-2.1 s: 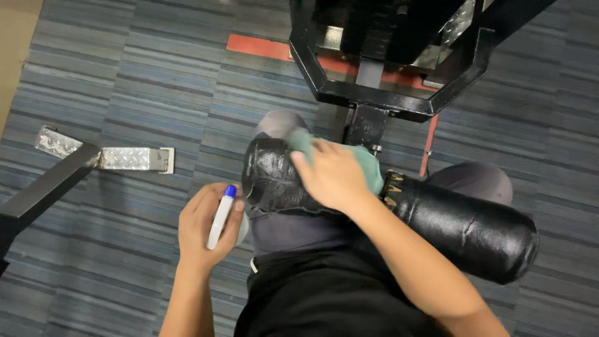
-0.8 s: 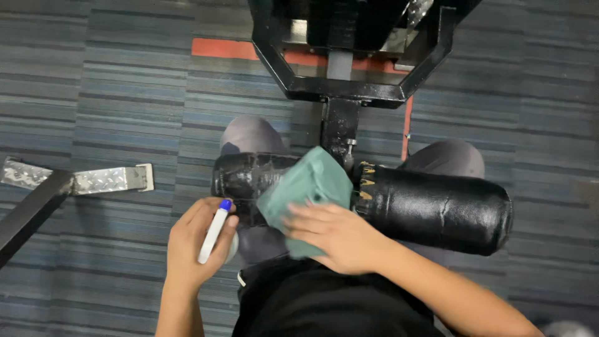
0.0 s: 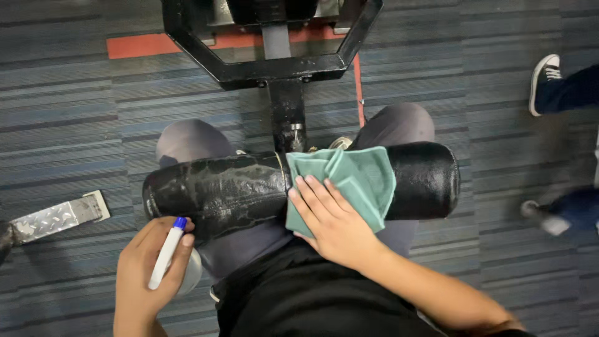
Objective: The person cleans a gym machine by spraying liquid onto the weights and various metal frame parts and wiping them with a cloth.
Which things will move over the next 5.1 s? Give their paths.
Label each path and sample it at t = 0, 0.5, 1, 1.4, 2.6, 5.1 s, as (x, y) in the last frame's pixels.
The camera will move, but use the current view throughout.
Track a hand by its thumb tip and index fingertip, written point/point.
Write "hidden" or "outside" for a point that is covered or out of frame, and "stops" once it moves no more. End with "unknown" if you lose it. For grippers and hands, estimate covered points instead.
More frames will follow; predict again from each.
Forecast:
green cloth: (343, 189) (426, 151) (451, 160) (458, 180) (453, 142) outside
clear spray bottle with white head and blue nozzle: (176, 262) (173, 260) (176, 258) (178, 252) (174, 253) outside
left hand: (188, 240)/(194, 234) (185, 239)/(191, 231) (181, 235)/(190, 233) (175, 233)/(183, 234) (174, 229)/(192, 225) outside
right hand: (307, 241)/(294, 198) (404, 189)/(415, 151) (439, 196)/(440, 163) (432, 233)/(458, 209) (466, 159)/(448, 142) outside

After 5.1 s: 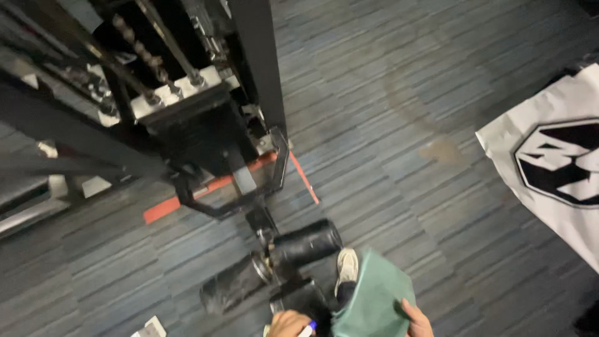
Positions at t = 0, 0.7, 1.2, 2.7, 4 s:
green cloth: (376, 300) (493, 289) outside (536, 66) hidden
clear spray bottle with white head and blue nozzle: (305, 330) (432, 329) (544, 328) (547, 116) (369, 29)

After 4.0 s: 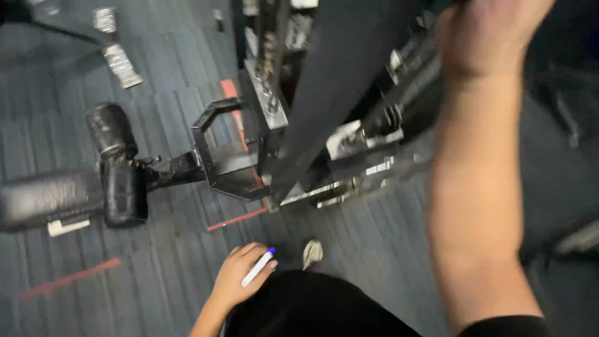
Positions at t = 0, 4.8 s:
clear spray bottle with white head and blue nozzle: (258, 269) (314, 330)
left hand: (277, 267)/(273, 262) (333, 317)/(320, 307)

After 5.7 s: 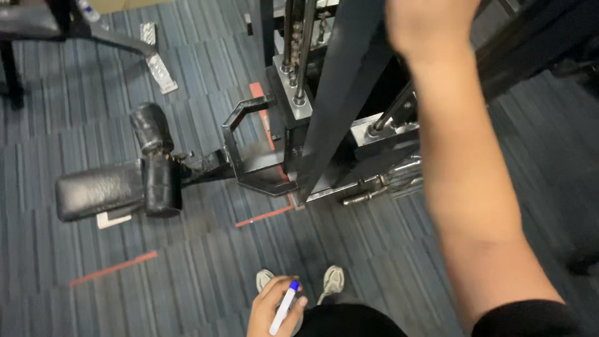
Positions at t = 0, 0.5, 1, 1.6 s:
green cloth: (337, 173) (341, 209) (375, 233) (431, 256)
clear spray bottle with white head and blue nozzle: (285, 310) (244, 301) (263, 295) (303, 301)
left hand: (305, 303)/(301, 292) (266, 297)/(268, 286) (284, 298)/(286, 289) (325, 306)/(325, 295)

